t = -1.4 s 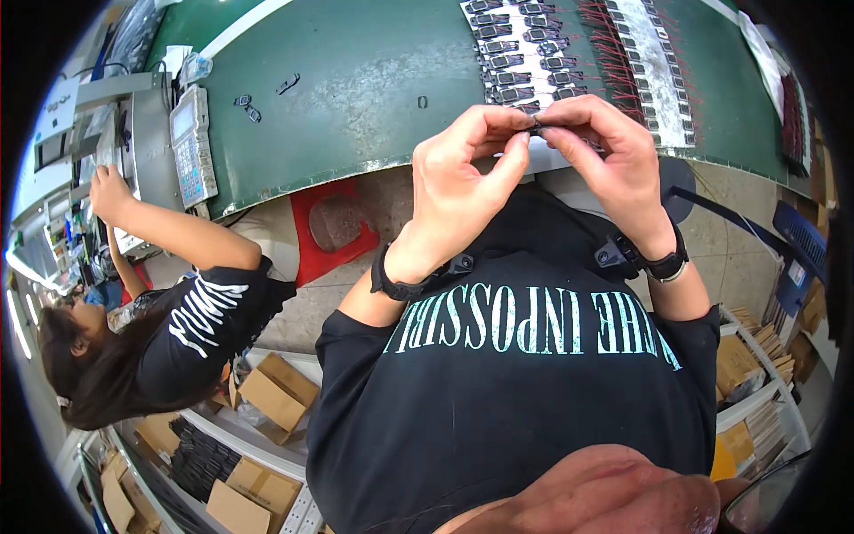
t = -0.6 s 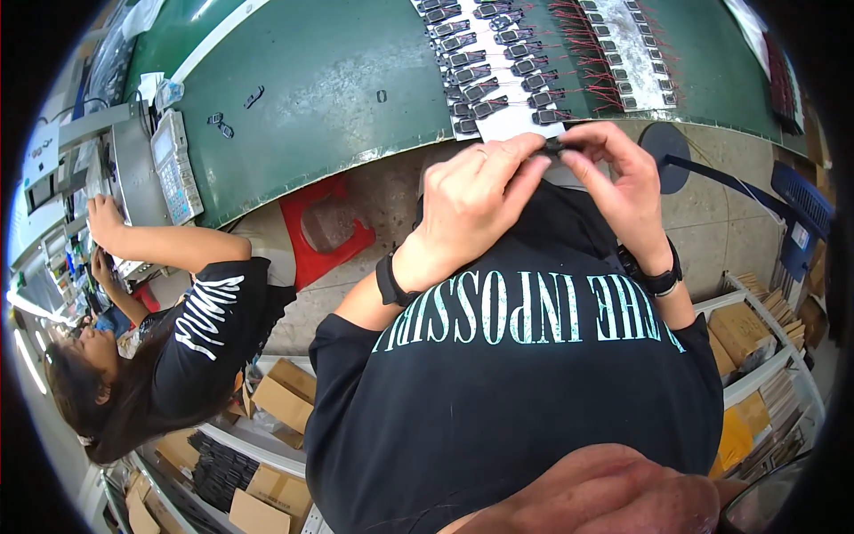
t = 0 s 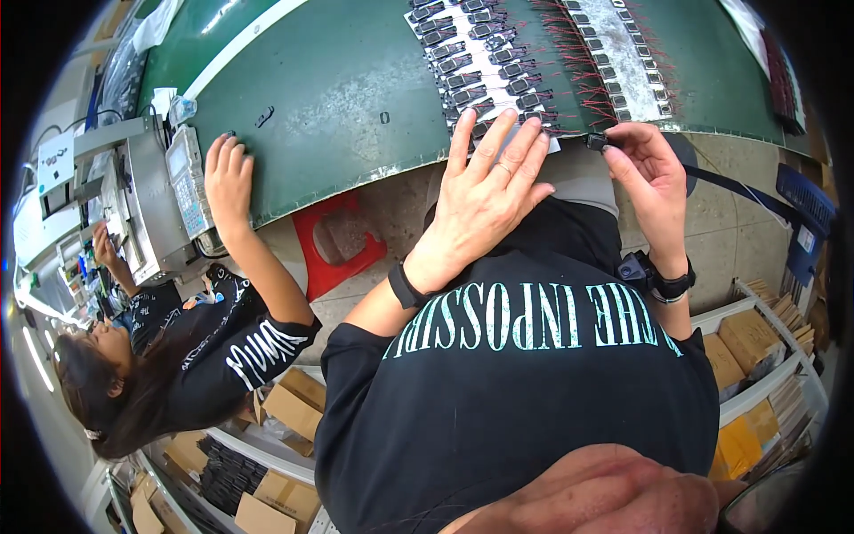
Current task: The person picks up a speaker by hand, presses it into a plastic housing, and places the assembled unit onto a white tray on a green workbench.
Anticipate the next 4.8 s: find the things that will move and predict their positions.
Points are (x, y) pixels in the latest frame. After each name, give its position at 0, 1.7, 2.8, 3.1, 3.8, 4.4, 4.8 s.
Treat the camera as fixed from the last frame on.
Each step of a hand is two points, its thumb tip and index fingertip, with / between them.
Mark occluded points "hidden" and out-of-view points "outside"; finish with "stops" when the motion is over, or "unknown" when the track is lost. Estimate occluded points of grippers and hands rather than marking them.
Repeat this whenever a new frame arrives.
black housing with wired speaker fitted: (599, 142) (572, 132) (496, 140) (495, 142) stops
black plastic housing: (264, 116) (264, 116) (264, 116) (264, 116) (294, 98) (333, 77) (345, 87)
white tray of assembled units: (480, 67) (491, 83) (475, 73) stops
left hand: (538, 190)/(542, 144) (517, 79)/(489, 27) (483, 159)/(479, 139) (450, 148)/(444, 128) (277, 119)/(276, 97) (329, 91)/(325, 76) (354, 92)/(353, 82)
right hand: (609, 152)/(608, 128) (589, 142)/(587, 119) (535, 149)/(522, 134) (531, 151)/(512, 137) (603, 115)/(590, 97) outside outside

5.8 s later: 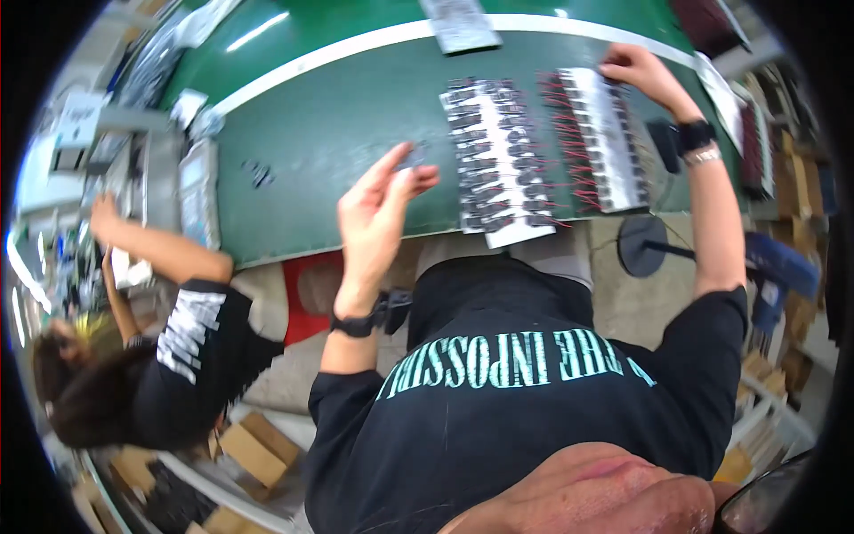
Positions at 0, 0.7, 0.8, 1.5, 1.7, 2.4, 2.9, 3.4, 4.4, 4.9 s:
black plastic housing: (411, 158) (445, 171) (455, 170) (484, 191) (486, 195) (493, 206) (495, 201) (493, 204) (505, 235) (478, 222)
small speaker with red wires: (587, 96) (545, 146) (542, 149) (487, 191) (488, 194) (494, 207) (497, 202) (495, 204) (508, 234) (474, 223)
left hand: (408, 174)/(404, 145) (434, 178)/(443, 154) (441, 178)/(450, 154) (477, 195)/(494, 174) (478, 197)/(497, 181) (486, 205)/(504, 194) (487, 200)/(504, 191) (487, 202)/(499, 192) (496, 236)/(484, 255) (457, 209)/(445, 203)
right hand: (602, 70)/(606, 71) (591, 108)/(575, 90) (566, 138)/(550, 120) (508, 190)/(498, 177) (511, 189)/(501, 178) (519, 201)/(506, 195) (518, 199)/(509, 188) (512, 199)/(508, 187) (535, 243)/(523, 231) (534, 242)/(534, 215)

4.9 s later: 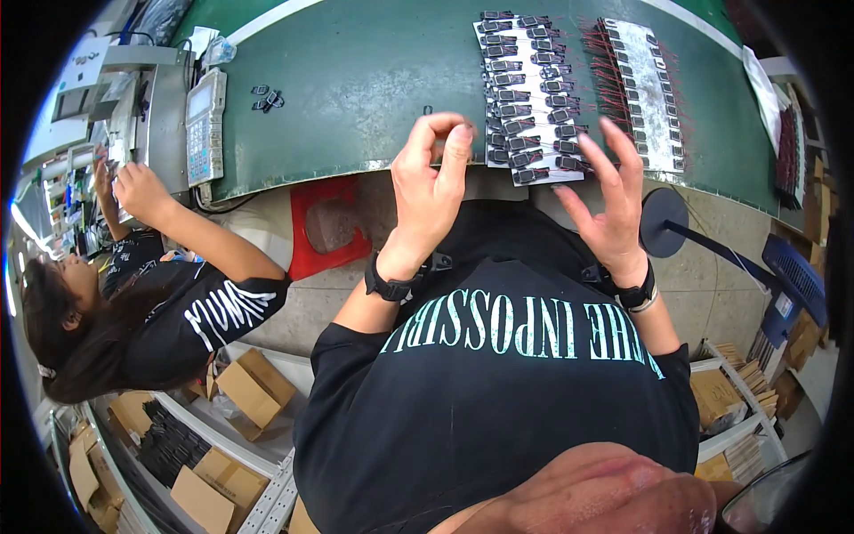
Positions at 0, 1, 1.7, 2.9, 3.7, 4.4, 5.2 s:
white tray of assembled units: (535, 96) (526, 85) (524, 79) (512, 88) (536, 98) (536, 73) (539, 78)
left hand: (482, 140)/(468, 134) (495, 128)/(503, 134) (489, 123)/(489, 128) (490, 13)/(496, 8) (548, 17)/(559, 20) (484, 20)/(464, 14) (523, 60)/(482, 18)
right hand: (562, 188)/(566, 157) (555, 173)/(559, 162) (546, 173)/(542, 160) (526, 194)/(529, 159) (543, 183)/(548, 146) (639, 89)/(592, 50) (580, 91)/(589, 58)

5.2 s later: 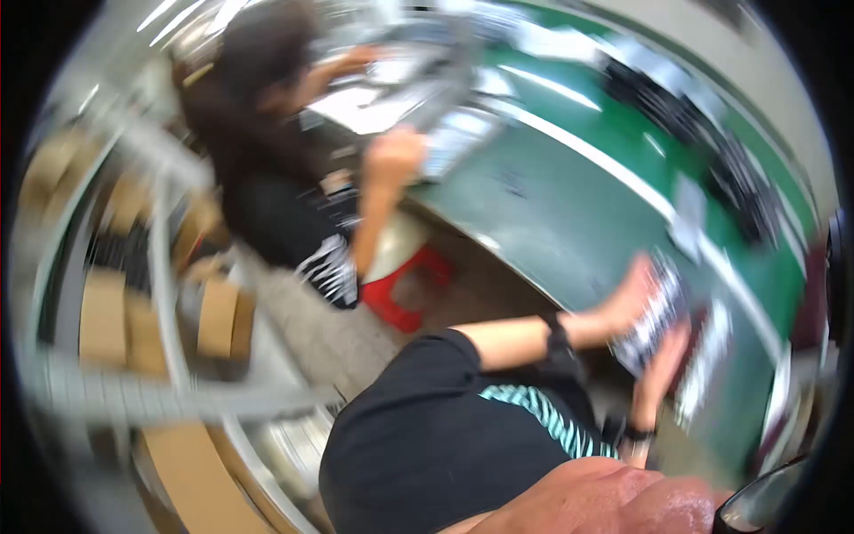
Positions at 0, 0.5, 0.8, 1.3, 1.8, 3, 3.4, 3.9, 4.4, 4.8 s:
black plastic housing: hidden hidden hidden hidden hidden (660, 307) (653, 312) (650, 317) stops
small speaker with red wires: hidden hidden hidden hidden hidden (668, 309) (655, 313) (652, 318) stops
left hand: (653, 298)/(650, 257) (615, 273)/(613, 240) (615, 276)/(618, 248) (609, 286)/(619, 274) (508, 191)/(510, 181) (657, 302)/(662, 299) (650, 304)/(655, 308) (647, 309)/(651, 312) (645, 314)/(646, 313) (647, 324)/(648, 319)
right hand: (667, 335)/(682, 319) (736, 354)/(742, 337) (731, 321)/(734, 305) (732, 331)/(734, 324) (757, 351)/(757, 336) (670, 323)/(674, 309) (662, 321)/(664, 312) (654, 325)/(657, 313) (658, 327)/(656, 314) (661, 332)/(656, 323)

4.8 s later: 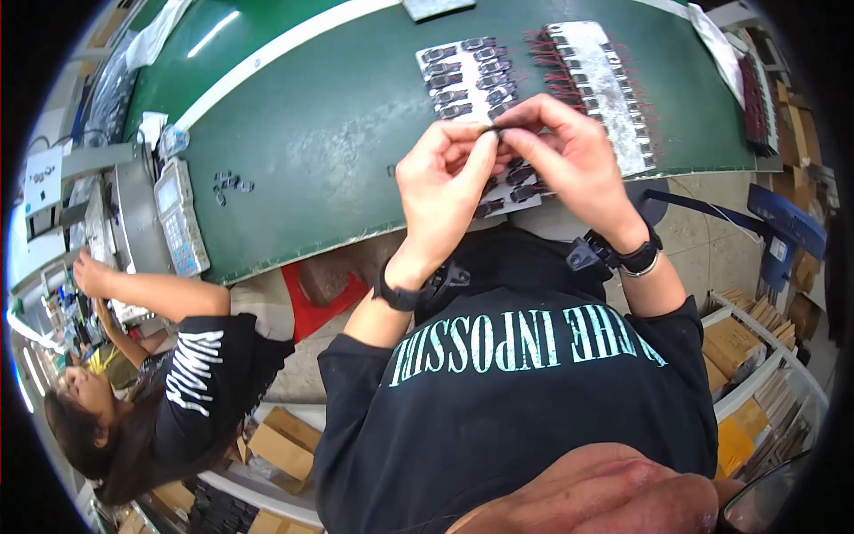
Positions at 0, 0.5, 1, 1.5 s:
black plastic housing: (495, 131) (562, 68) (528, 129) (552, 138)
small speaker with red wires: (498, 131) (565, 68) (527, 129) (555, 138)
left hand: (489, 140)/(486, 130) (479, 141)/(480, 132) (517, 129)/(517, 151) (540, 146)/(531, 157)
right hand: (515, 133)/(500, 126) (578, 63)/(563, 54) (551, 118)/(528, 114) (571, 123)/(552, 116)

